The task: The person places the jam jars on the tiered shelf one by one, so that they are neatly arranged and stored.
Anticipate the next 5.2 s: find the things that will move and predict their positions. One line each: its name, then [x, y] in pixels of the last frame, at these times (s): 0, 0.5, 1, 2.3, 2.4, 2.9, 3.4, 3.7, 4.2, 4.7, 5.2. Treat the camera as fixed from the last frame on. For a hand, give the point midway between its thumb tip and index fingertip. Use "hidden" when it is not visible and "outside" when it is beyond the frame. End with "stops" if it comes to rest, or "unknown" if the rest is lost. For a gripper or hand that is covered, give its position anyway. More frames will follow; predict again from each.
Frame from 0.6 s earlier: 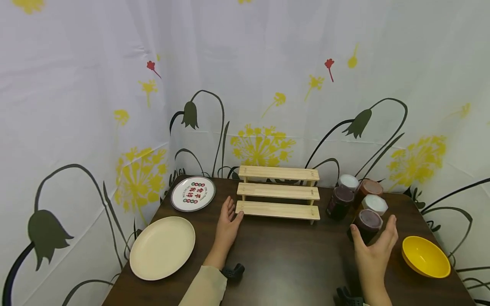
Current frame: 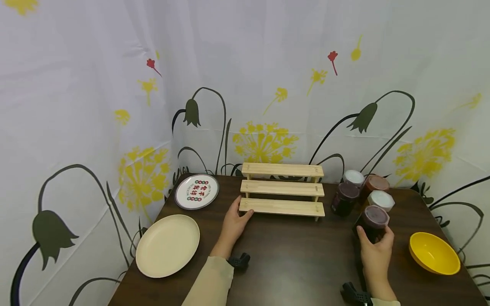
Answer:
dark purple jam jar: [372, 223] [372, 222] [372, 223] [332, 197] [324, 191] [286, 171] [265, 158] [263, 158] stops
right hand: [358, 222] [355, 223] [354, 223] [316, 197] [309, 191] [273, 173] [254, 159] [252, 161] [252, 159] [253, 161] [260, 165]

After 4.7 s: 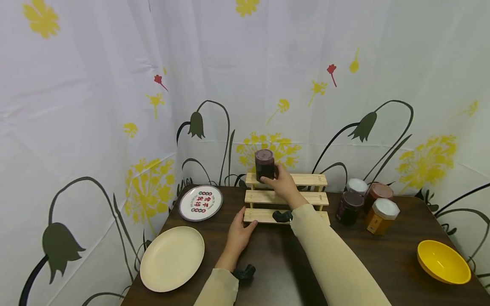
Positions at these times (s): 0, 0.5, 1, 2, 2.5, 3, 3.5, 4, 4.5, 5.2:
right hand: [256, 170] [264, 174] [284, 181] [353, 185] [378, 191] [377, 203] [371, 209] [368, 211] [368, 209] [373, 207]

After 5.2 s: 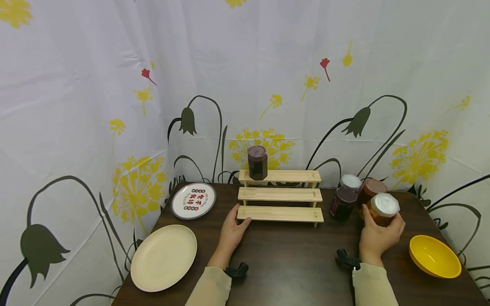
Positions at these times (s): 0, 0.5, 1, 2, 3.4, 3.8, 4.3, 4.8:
orange jam jar with white lid: [381, 210] [385, 209] [380, 198] [320, 176] [305, 164] stops
right hand: [366, 203] [371, 201] [363, 192] [305, 176] [293, 168] [292, 167] [296, 170] [303, 172]

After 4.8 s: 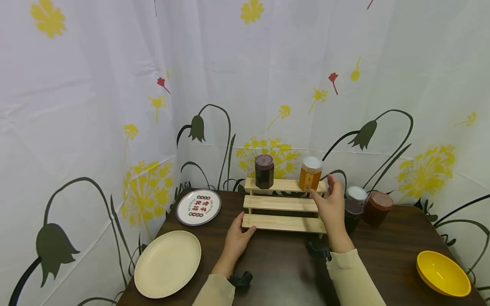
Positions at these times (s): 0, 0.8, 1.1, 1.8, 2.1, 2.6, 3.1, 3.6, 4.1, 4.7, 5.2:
dark purple jam jar: [351, 216] [351, 216] [351, 216] [351, 216] [351, 212] [351, 213] [352, 212] [352, 213] [350, 211] [354, 204] [351, 198]
right hand: [309, 181] [338, 191] [343, 193] [345, 204] [342, 209] [337, 215] [337, 216] [337, 216] [337, 214] [339, 208] [334, 202]

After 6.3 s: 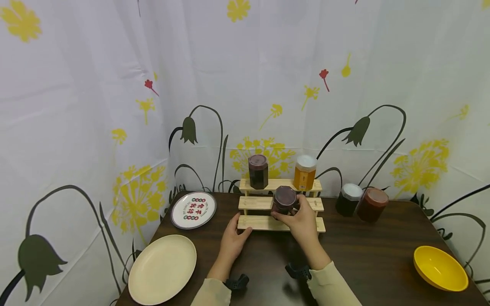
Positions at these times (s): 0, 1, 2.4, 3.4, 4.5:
dark purple jam jar: [284, 202] [268, 195] [258, 192] stops
right hand: [271, 205] [257, 199] [248, 196] [285, 188] [365, 182]

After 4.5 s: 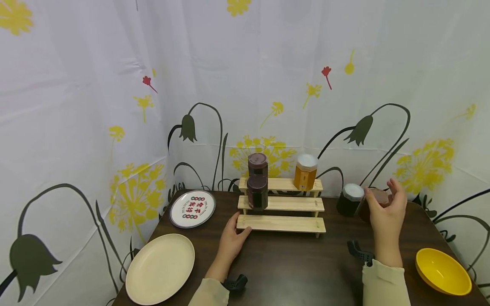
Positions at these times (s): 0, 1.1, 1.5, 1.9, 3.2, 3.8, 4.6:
red jam jar: [374, 203] [376, 205] [374, 205] [373, 206] [364, 189] [336, 190] [317, 196]
right hand: [367, 183] [361, 202] [359, 203] [359, 204] [350, 188] [324, 190] [305, 197]

